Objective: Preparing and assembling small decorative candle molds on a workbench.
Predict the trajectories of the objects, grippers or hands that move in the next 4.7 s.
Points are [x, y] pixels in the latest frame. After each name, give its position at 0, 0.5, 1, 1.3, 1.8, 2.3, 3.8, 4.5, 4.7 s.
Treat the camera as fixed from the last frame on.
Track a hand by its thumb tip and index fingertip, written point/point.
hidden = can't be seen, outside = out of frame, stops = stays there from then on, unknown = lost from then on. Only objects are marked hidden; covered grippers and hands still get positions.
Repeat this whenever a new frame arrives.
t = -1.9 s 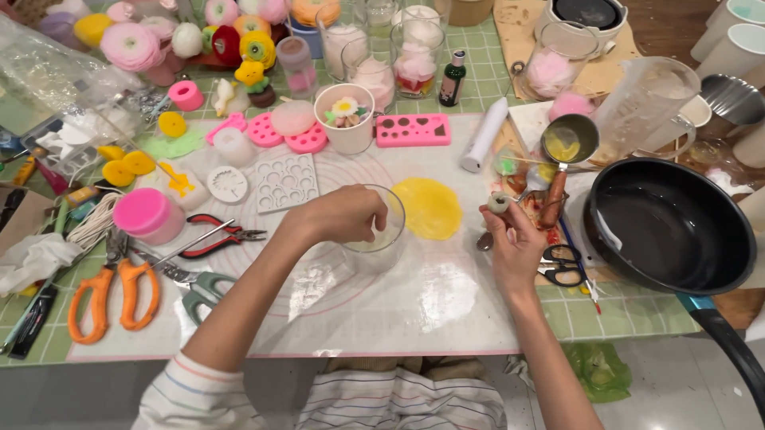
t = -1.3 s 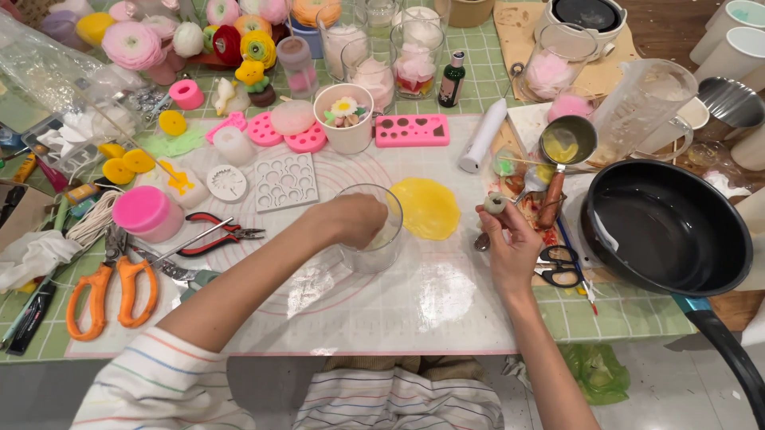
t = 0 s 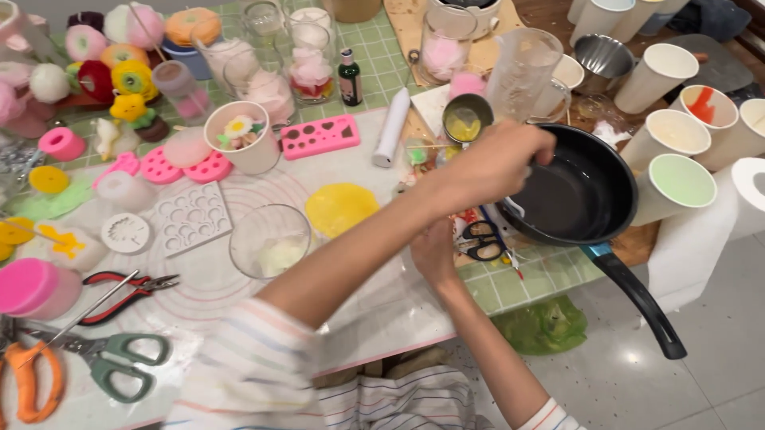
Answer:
small pale green wax flower bud: hidden [402, 193] [399, 196] [405, 195] [417, 192] [413, 202] [415, 203] [419, 198] [419, 198]
left hand: [525, 169]/[542, 160] [535, 169]/[545, 163] [527, 177]/[534, 169] [527, 162]/[536, 157] [399, 142]/[399, 137] [402, 183]/[403, 175] [401, 200]/[409, 190] [421, 210]/[410, 187] [420, 210]/[411, 188]
right hand: [402, 212]/[406, 205] [394, 209]/[404, 186] [392, 210]/[403, 192] [398, 215]/[410, 193] [409, 207]/[418, 186] [408, 213]/[419, 180] [406, 216]/[408, 194] [414, 211]/[420, 189] [414, 211]/[420, 190]

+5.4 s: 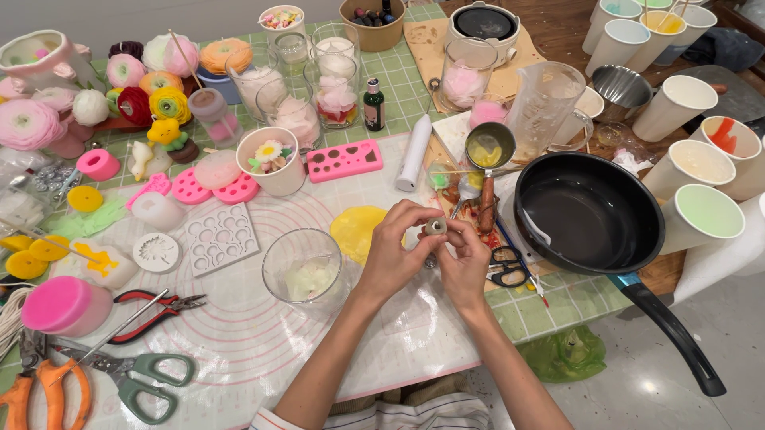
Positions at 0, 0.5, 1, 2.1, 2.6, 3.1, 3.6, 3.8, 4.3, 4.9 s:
small pale green wax flower bud: [435, 227] [433, 225] [432, 223] [429, 214] [437, 219] [436, 222] [436, 214] [430, 213] [423, 216] [420, 221]
left hand: [442, 239]/[438, 214] [441, 238]/[438, 212] [441, 237]/[440, 210] [432, 226]/[430, 202] [424, 222]/[434, 206] [425, 219]/[433, 211] [416, 228]/[413, 193] [346, 223]/[350, 202] [336, 278]/[338, 261] [320, 267]/[328, 261]
right hand: [434, 236]/[439, 220] [434, 238]/[442, 219] [432, 236]/[438, 214] [435, 232]/[444, 205] [434, 235]/[427, 215] [430, 235]/[422, 217] [440, 228]/[424, 215] [434, 228]/[421, 215] [432, 222]/[409, 223] [423, 236]/[408, 218]

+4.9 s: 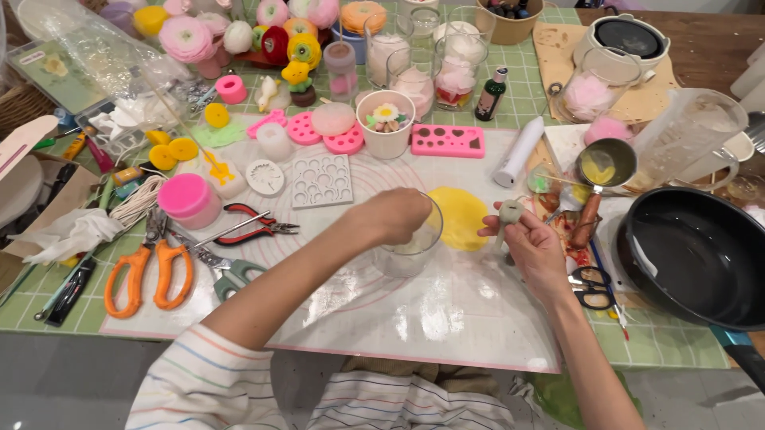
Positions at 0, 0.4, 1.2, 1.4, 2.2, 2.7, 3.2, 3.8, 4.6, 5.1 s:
small pale green wax flower bud: [510, 211] [506, 213] [512, 219] [522, 216] [537, 216] [546, 215] [548, 213] [549, 212] [558, 217] [562, 215]
thin translucent wax petal: hidden [395, 195] [417, 188] [462, 155] [649, 195] hidden hidden hidden [565, 199] [564, 205]
left hand: [400, 227]/[408, 224] [391, 204]/[399, 199] [424, 209]/[444, 203] [471, 177]/[482, 165] [654, 206]/[674, 189] [707, 239]/[725, 239] [687, 233]/[699, 236] [688, 240]/[700, 243] [570, 181]/[582, 162] [563, 198]/[581, 169]
right hand: [510, 226]/[498, 206] [499, 231]/[495, 214] [504, 234]/[508, 214] [511, 230]/[519, 212] [538, 220]/[539, 216] [537, 227]/[540, 214] [540, 226]/[535, 212] [541, 226]/[541, 208] [547, 228]/[561, 210] [544, 228]/[558, 202]

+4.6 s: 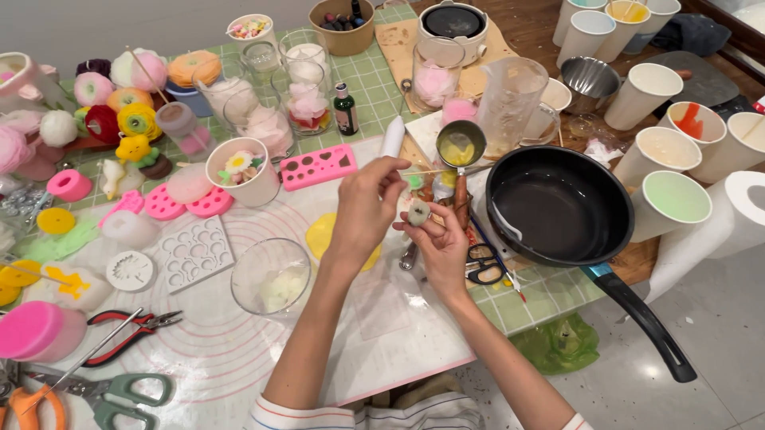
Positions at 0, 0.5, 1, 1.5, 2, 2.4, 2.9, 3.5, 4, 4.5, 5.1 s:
left hand: [401, 182]/[404, 162] [403, 200]/[407, 169] [396, 206]/[407, 181] [410, 218]/[413, 191] [407, 212]/[406, 189] [401, 207]/[401, 189] [427, 235]/[416, 206] [429, 224]/[416, 208] [431, 226]/[417, 202] [429, 229]/[415, 215] [432, 226]/[417, 210]
right hand: [410, 226]/[418, 205] [407, 228]/[414, 199] [405, 229]/[408, 206] [410, 228]/[409, 203] [405, 232]/[405, 211] [415, 222]/[418, 206] [420, 220]/[427, 206] [425, 219]/[429, 206] [425, 221]/[434, 201] stops

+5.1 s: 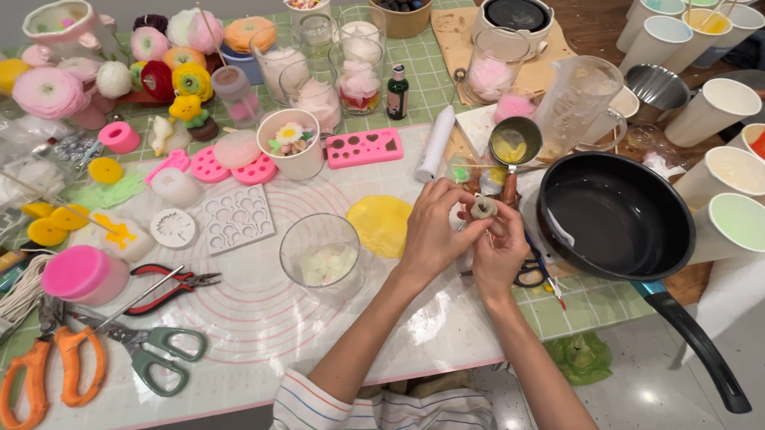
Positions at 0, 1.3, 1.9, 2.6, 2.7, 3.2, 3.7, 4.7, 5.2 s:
small pale green wax flower bud: [483, 208] [486, 208] [482, 210] [482, 205] [478, 205] [466, 208] stops
left hand: [485, 222]/[471, 204] [482, 224]/[474, 204] [490, 229]/[478, 195] [442, 235]/[452, 202] [400, 232]/[412, 213] [334, 265]/[337, 259] [324, 261]/[328, 256] [333, 262]/[332, 256] [334, 252]/[332, 250]
right hand: [477, 216]/[488, 201] [479, 217]/[490, 199] [480, 219]/[490, 203] [471, 217]/[477, 202] [466, 218]/[471, 204] [453, 222]/[453, 209] stops

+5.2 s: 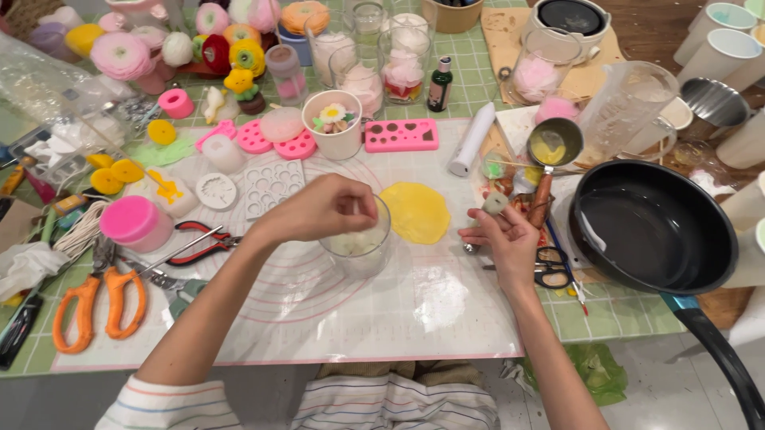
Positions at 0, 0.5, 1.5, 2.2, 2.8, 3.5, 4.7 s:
small pale green wax flower bud: [495, 203] [492, 207] [504, 200] [500, 198] [518, 208] stops
thin translucent wax petal: hidden [530, 158] hidden hidden [515, 192] [520, 191] [521, 202]
left hand: [368, 229]/[366, 227] [524, 158]/[520, 154] [618, 200]/[642, 189] [618, 183]/[634, 183] [510, 169]/[519, 155] [514, 193]/[522, 178] [519, 240]/[543, 182]
right hand: [482, 215]/[481, 201] [479, 217]/[489, 203] [486, 209]/[501, 187] [491, 217]/[501, 202] [500, 214]/[520, 198] [494, 218]/[506, 199] [504, 221]/[517, 209]

